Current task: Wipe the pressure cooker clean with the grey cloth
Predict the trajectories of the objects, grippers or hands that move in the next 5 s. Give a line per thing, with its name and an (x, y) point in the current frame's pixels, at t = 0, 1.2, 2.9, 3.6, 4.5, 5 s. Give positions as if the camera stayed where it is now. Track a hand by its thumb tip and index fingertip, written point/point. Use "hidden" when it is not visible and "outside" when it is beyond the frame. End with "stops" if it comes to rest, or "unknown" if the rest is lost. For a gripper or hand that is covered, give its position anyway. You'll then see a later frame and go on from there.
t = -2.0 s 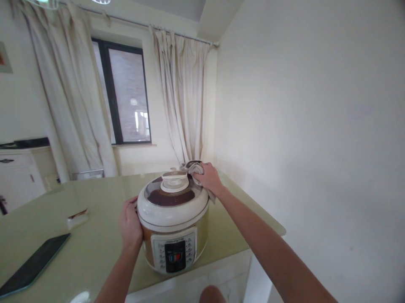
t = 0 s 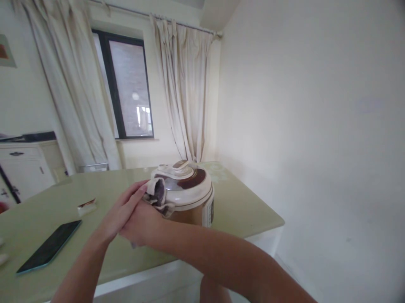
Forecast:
grey patterned cloth: hidden (150, 252) (159, 199) (151, 179) (192, 222) (142, 208)
left hand: (146, 185)/(149, 181) (159, 229)/(145, 202) (166, 212)/(158, 203) (159, 178)/(153, 176) (202, 230)/(217, 225) (148, 203)/(150, 203)

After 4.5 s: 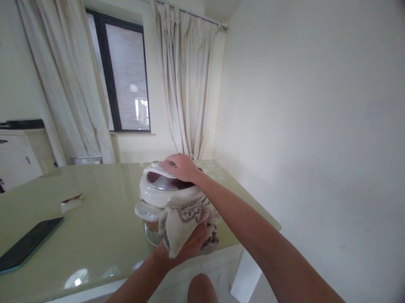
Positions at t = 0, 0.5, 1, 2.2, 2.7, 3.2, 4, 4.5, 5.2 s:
white and gold pressure cooker: (172, 202) (171, 206) (177, 210) (177, 208) (181, 211) (182, 208) (185, 215) stops
grey patterned cloth: (184, 226) (130, 208) (129, 198) hidden (212, 223) (174, 250) (163, 176) (175, 180) (191, 191)
left hand: (194, 234)/(211, 230) (138, 202)/(140, 202) (136, 198)/(137, 202) unknown
right hand: (160, 164)/(162, 166) (161, 165)/(162, 166) (168, 170)/(164, 165) (176, 163)/(186, 162) (180, 162)/(184, 161) (183, 161)/(187, 161) (190, 152)/(188, 154) (183, 152)/(184, 154) (190, 150)/(191, 159)

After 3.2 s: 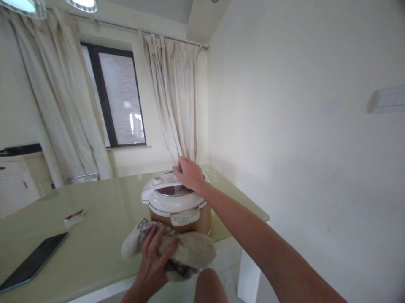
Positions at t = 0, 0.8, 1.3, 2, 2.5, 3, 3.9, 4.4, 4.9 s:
white and gold pressure cooker: (177, 208) (179, 214) (181, 217) (181, 216) stops
grey patterned cloth: (172, 247) (158, 181) (168, 183) (182, 190) (178, 190) (189, 204) (148, 182) (146, 232) (181, 199)
left hand: (171, 256)/(178, 243) (170, 173)/(169, 175) (177, 185)/(170, 184) (181, 191)/(179, 190) (176, 190)/(182, 175) (208, 230)/(207, 213) (148, 167)/(146, 167) (139, 216)/(148, 216) (180, 210)/(182, 195)
right hand: (174, 166)/(178, 167) (180, 158)/(179, 161) (173, 159)/(175, 161) (179, 156)/(181, 164) (183, 154)/(182, 164) (182, 154)/(181, 164) (175, 160)/(178, 166) (166, 169)/(173, 167) (176, 159)/(177, 167)

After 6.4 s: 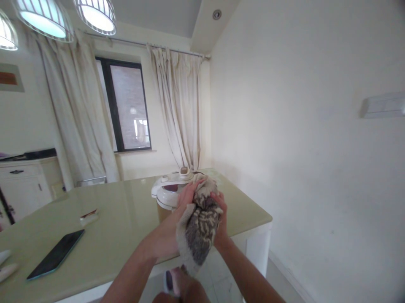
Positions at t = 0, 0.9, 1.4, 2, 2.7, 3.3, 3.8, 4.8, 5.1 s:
white and gold pressure cooker: (173, 200) (187, 209) (185, 213) (185, 209) stops
grey patterned cloth: (200, 224) (199, 170) (198, 185) (195, 171) (193, 168) (212, 151) (199, 174) (198, 175) (200, 170)
left hand: (209, 221)/(203, 181) (187, 203)/(190, 194) (186, 203)/(187, 194) (186, 203)/(189, 192) (185, 204)/(190, 193) (185, 203)/(190, 192) (185, 203)/(190, 193) (196, 208)/(194, 192) (195, 210)/(194, 193)
right hand: (197, 216)/(210, 193) (198, 170)/(199, 167) (195, 193)/(198, 182) (196, 174)/(193, 167) (192, 170)/(195, 160) (211, 156)/(201, 153) (194, 180)/(195, 164) (194, 176)/(196, 172) (200, 167)/(201, 163)

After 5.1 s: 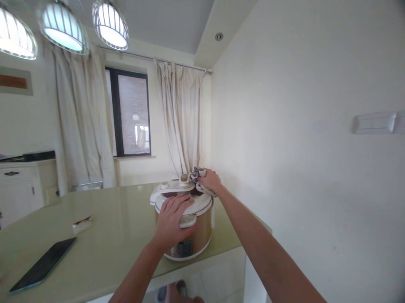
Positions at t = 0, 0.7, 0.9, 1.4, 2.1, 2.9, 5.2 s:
grey patterned cloth: (199, 178) (216, 194) (218, 222) (207, 184) (204, 215) (202, 213) (211, 226)
right hand: (199, 176)/(201, 172) (215, 187)/(213, 186) (217, 214)/(216, 214) (206, 185)/(207, 182) (203, 216)/(205, 205) (199, 215)/(201, 201) (211, 219)/(214, 208)

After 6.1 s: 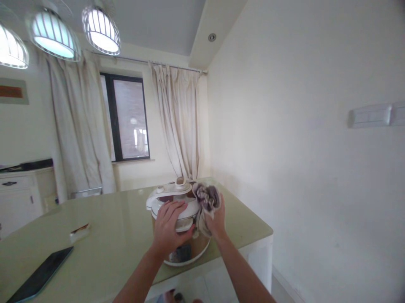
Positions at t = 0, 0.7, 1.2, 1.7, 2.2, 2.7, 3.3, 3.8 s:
grey patterned cloth: hidden (196, 183) (172, 214) (184, 207) (166, 205) (172, 208) (175, 221) (171, 204)

